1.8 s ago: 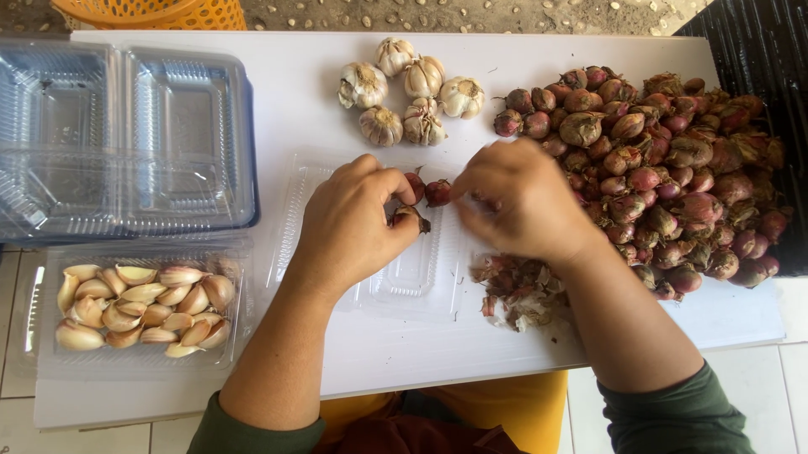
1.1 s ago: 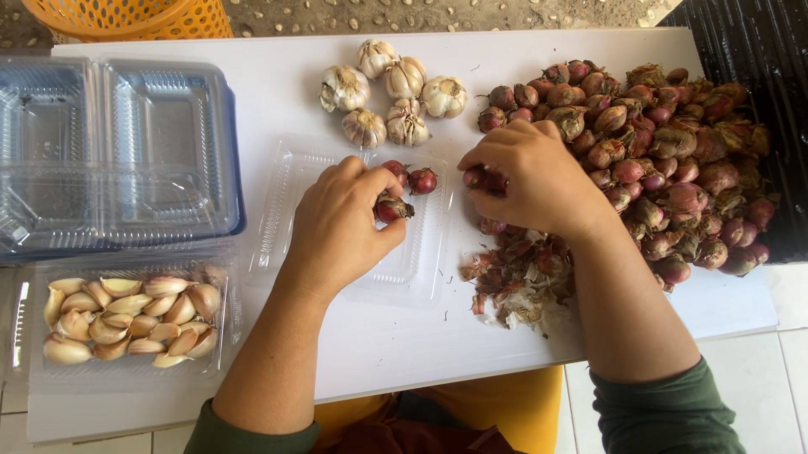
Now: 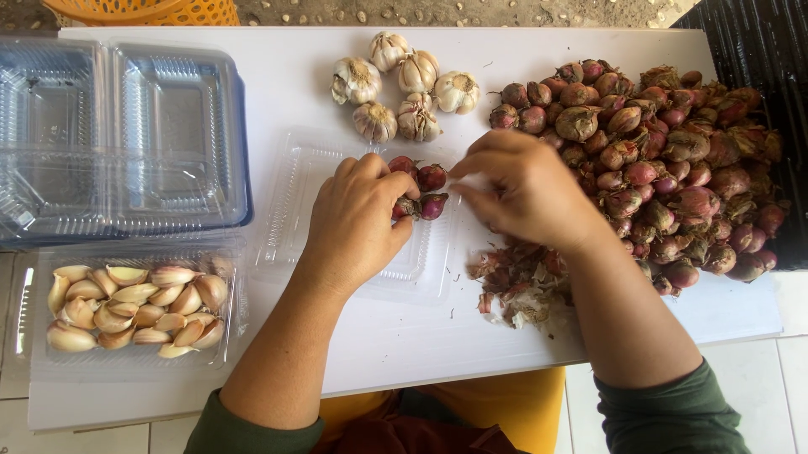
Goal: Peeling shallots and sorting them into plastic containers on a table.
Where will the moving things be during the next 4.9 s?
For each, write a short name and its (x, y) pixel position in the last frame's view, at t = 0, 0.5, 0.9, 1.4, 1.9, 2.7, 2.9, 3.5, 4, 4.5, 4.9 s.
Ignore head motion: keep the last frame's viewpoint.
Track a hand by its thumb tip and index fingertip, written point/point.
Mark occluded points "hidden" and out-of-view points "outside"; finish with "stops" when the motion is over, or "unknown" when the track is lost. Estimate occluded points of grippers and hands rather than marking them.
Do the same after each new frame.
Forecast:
clear plastic clamshell container: (359, 214) (359, 214) (359, 214) (371, 229) (370, 227) (376, 223) stops
pinkish red shallot: hidden (504, 176) (506, 178) (440, 218) (400, 239) (407, 236) (407, 236) (404, 227) (408, 229) (406, 226) hidden
round purple shallot: hidden (501, 218) (501, 218) hidden hidden (506, 218) (504, 218) (441, 232) stops
pointed red shallot: hidden hidden hidden hidden hidden hidden hidden hidden hidden (532, 185) (480, 227)
left hand: (399, 222)/(406, 199) (402, 187)/(405, 180) (379, 187)/(375, 157) (378, 190)/(378, 162) (382, 198)/(385, 173) (408, 213)/(403, 205) (409, 213)/(404, 207) (426, 233)/(420, 224) (423, 235)/(421, 229) (421, 230)/(421, 223) (405, 216)/(410, 210)
right hand: (454, 189)/(451, 177) (500, 190)/(498, 162) (501, 197)/(496, 167) (446, 233)/(428, 220) (401, 246)/(406, 232) (508, 243)/(498, 202) (504, 238)/(496, 199) (437, 246)/(450, 220) (523, 158)/(522, 152) (534, 202)/(539, 177) (481, 245)/(474, 230)

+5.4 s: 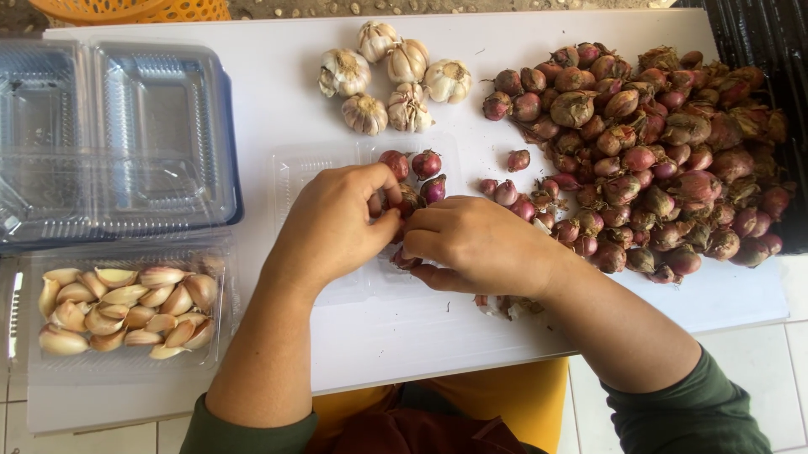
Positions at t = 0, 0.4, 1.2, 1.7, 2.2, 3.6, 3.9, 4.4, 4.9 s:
pointed red shallot: (405, 256) (396, 257) (403, 252) (395, 254) (390, 256) (386, 269) stops
pale pink shallot: (505, 193) (505, 193) (505, 193) (510, 188) (395, 236) (395, 230) (390, 229) stops
round pink-red shallot: hidden hidden hidden hidden hidden (522, 211) (512, 199) (418, 269) (420, 270)
left hand: (398, 212)/(394, 206) (397, 216)/(391, 221) (405, 261)/(383, 245) (389, 261)/(394, 260) (388, 256)/(391, 249) (400, 258)/(381, 244) (396, 259)/(383, 246) (396, 257)/(383, 244) (404, 260)/(384, 249)
right hand: (412, 266)/(410, 255) (396, 267)/(413, 256) (501, 204)/(515, 176) (499, 206)/(512, 180) (418, 255)/(413, 239) (517, 198)/(539, 191) (499, 223)/(501, 196) (418, 276)/(424, 271) (486, 190)/(478, 188)

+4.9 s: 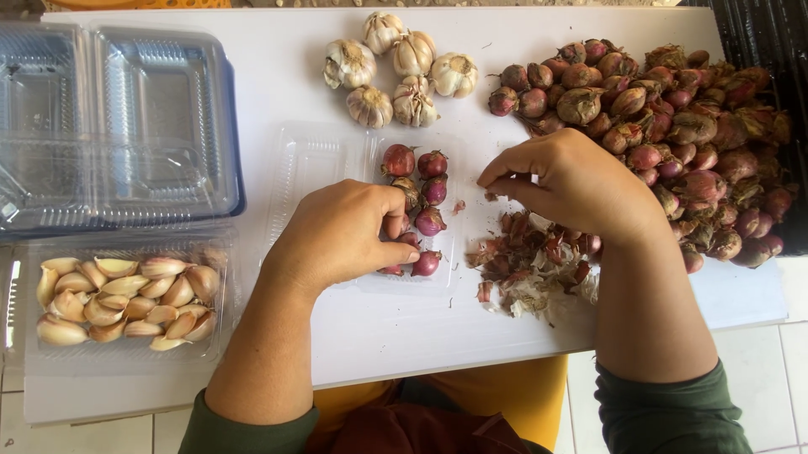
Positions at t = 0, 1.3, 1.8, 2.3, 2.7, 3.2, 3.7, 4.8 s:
tiny red shallot: (494, 185) (420, 237) (428, 246) stops
small reddish-brown shallot: (521, 157) (521, 157) (521, 157) (504, 134) (418, 179) (413, 194) (412, 192) (409, 185)
left hand: (407, 255)/(388, 244) (410, 237)/(406, 235) (401, 191)/(403, 186) (383, 178)/(396, 171) (406, 200)/(404, 182) (402, 205)/(395, 191) (399, 207)/(395, 194) (409, 216)/(394, 186)
right hand: (492, 186)/(484, 184) (427, 248)/(431, 244) (502, 153)/(496, 145) (494, 153)/(496, 136) (416, 185)/(414, 172) (417, 188)/(412, 182) stops

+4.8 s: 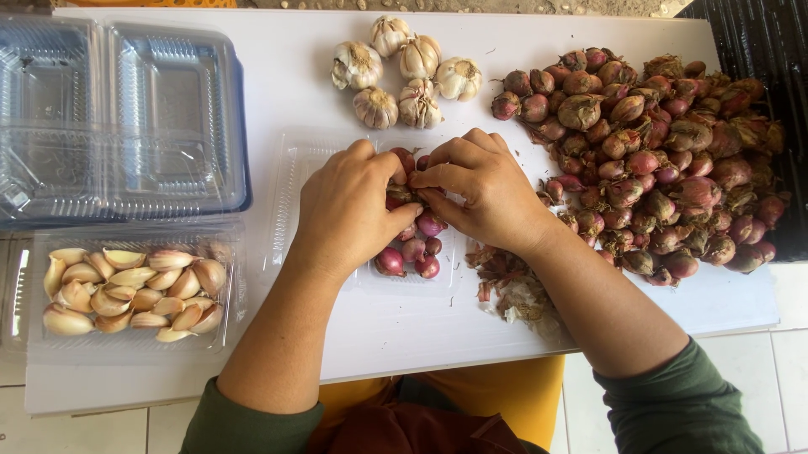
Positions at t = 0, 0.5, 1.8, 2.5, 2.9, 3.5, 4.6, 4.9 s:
left hand: (413, 213)/(399, 184) (414, 210)/(397, 183) (441, 189)/(438, 166) (450, 182)/(448, 157) (437, 185)/(441, 156) (448, 191)/(451, 168) (449, 188)/(449, 169) (436, 179)/(447, 151)
right hand: (421, 190)/(418, 181) (508, 159)/(505, 154) (446, 184)/(450, 159) (455, 178)/(460, 157) (443, 190)/(451, 151) (488, 133)/(492, 137) (487, 161)/(486, 170) (546, 130)/(529, 121)

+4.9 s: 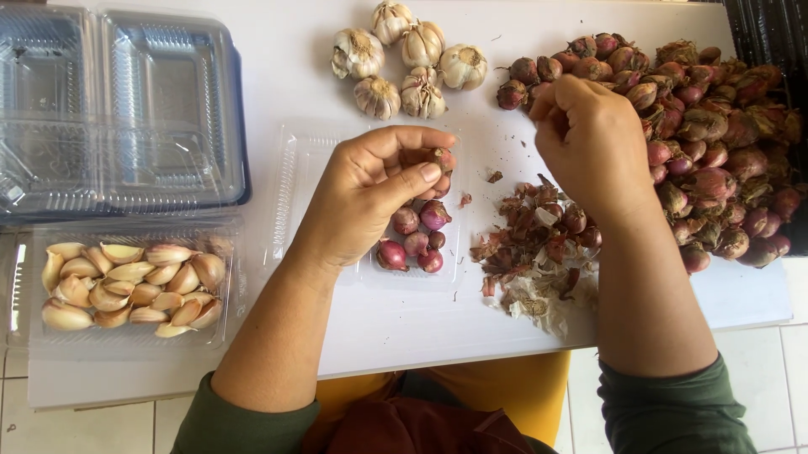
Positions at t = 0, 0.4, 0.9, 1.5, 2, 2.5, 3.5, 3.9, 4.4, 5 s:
clear plastic clamshell container: (367, 206) (367, 206) (367, 206) (367, 206) (367, 206) (394, 200) (419, 205) (464, 206) (494, 210) (457, 211)
large red shallot: hidden hidden (406, 156) (406, 156) (406, 156) (406, 156) (442, 154) (460, 154) (460, 154) (439, 157)
round dark red shallot: hidden hidden (437, 155) (437, 155) (437, 155) (437, 155) (476, 154) (493, 152) (493, 152) (471, 158)
brown-skinned shallot: hidden hidden (405, 189) (405, 189) (405, 189) (405, 189) (441, 189) (451, 187) hidden hidden
glossy purple shallot: hidden hidden hidden hidden (444, 182) (444, 182) (480, 180) (495, 178) (495, 178) (470, 184)
round purple shallot: (434, 214) (434, 214) (434, 214) (434, 214) (434, 214) (434, 214) (477, 212) (492, 210) (492, 210) (465, 217)
pointed red shallot: (391, 255) (391, 255) (391, 255) (391, 255) (391, 255) (391, 255) (439, 252) (469, 254) (469, 254) (432, 258)
pale pink shallot: (405, 221) (405, 221) (405, 221) (405, 221) (405, 221) (405, 221) (451, 217) (471, 217) (471, 217) (442, 222)
round pink-red shallot: (431, 260) (431, 260) (431, 260) (431, 260) (431, 260) (431, 260) (476, 256) (499, 254) (499, 254) (468, 262)
tiny red shallot: (437, 240) (437, 240) (437, 240) (437, 240) (437, 240) (437, 240) (480, 235) (497, 233) (497, 233) (470, 242)
small reddish-brown shallot: hidden hidden (423, 172) (423, 172) (423, 172) (423, 172) (460, 171) (477, 170) (477, 170) (454, 174)
tiny papery shallot: (443, 160) (443, 169) (398, 219) (397, 225) (397, 229) (397, 229) (433, 227) (472, 227) hidden hidden
left hand: (441, 172)/(452, 143) (446, 178)/(436, 170) (406, 121)/(408, 135) (411, 133)/(407, 130) (410, 169)/(407, 155) (412, 158)/(393, 146) (357, 162)/(323, 110) (408, 137)/(356, 85) (465, 211)/(468, 175) (439, 190)/(405, 137)
right hand: (555, 121)/(537, 112) (448, 181)/(444, 164) (398, 229)/(398, 225) (391, 226)/(390, 223) (479, 153)/(494, 167) (477, 161)/(488, 173) (506, 137)/(502, 121) (512, 129)/(503, 116) (529, 100)/(509, 105) (505, 149)/(484, 127)

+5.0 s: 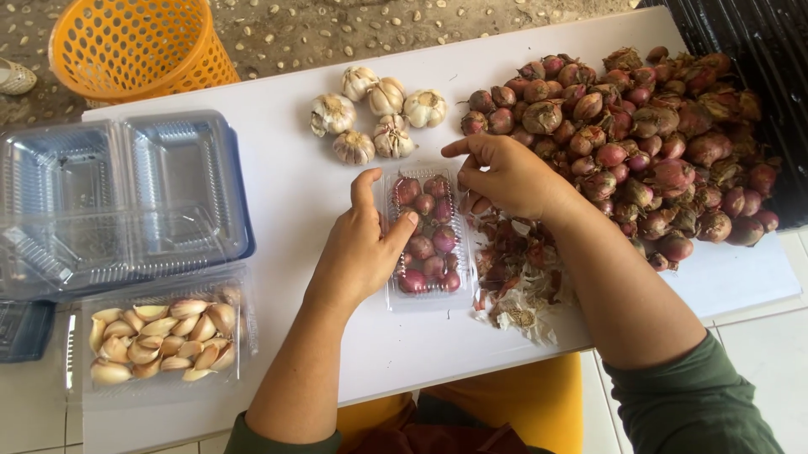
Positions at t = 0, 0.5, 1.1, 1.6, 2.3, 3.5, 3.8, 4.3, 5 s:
clear plastic clamshell container: (425, 236) (403, 236) (369, 237) (315, 252) (270, 273) (263, 277) (241, 289) (281, 271) (276, 272)
large red shallot: (407, 190) (381, 188) (352, 193) (316, 207) (252, 230) hidden hidden (257, 227) (250, 232)
round dark red shallot: (437, 187) (412, 184) (382, 188) hidden hidden hidden hidden (296, 217) (288, 220)
glossy purple shallot: (442, 209) (419, 209) (389, 210) hidden hidden hidden hidden (307, 239) (300, 243)
round purple shallot: (443, 240) (421, 237) (392, 238) hidden hidden hidden hidden (313, 265) (307, 269)
pointed red shallot: (412, 281) (387, 282) hidden hidden (256, 322) hidden hidden hidden hidden
pale pink shallot: (420, 247) (397, 247) hidden hidden hidden hidden hidden (284, 278) (279, 283)
round pink-red shallot: (449, 280) (425, 280) (397, 280) hidden hidden hidden hidden hidden hidden
tiny red shallot: (451, 261) (427, 260) hidden hidden hidden hidden hidden hidden hidden
small reddish-brown shallot: (424, 203) (402, 200) hidden hidden hidden hidden hidden (284, 234) (276, 238)
clear clamshell of garlic cloves: (163, 340) (163, 340) (163, 340) (163, 340) (163, 340) (137, 352) (136, 352) (148, 348) (148, 348)
left hand: (408, 219)/(375, 178) (401, 203)/(377, 174) (374, 191)/(328, 163) (398, 222)/(359, 186) (382, 228)/(331, 179) (377, 335)/(361, 307) (329, 349)/(321, 327) (344, 325)/(342, 312) (351, 329)/(337, 308)
right hand: (466, 174)/(447, 157) (441, 180)/(426, 165) (407, 215)/(401, 179) (367, 249)/(357, 184) (351, 211)/(332, 187) (143, 401)/(174, 374) (140, 376)/(153, 349) (325, 236)/(326, 187) (314, 238)/(307, 192)

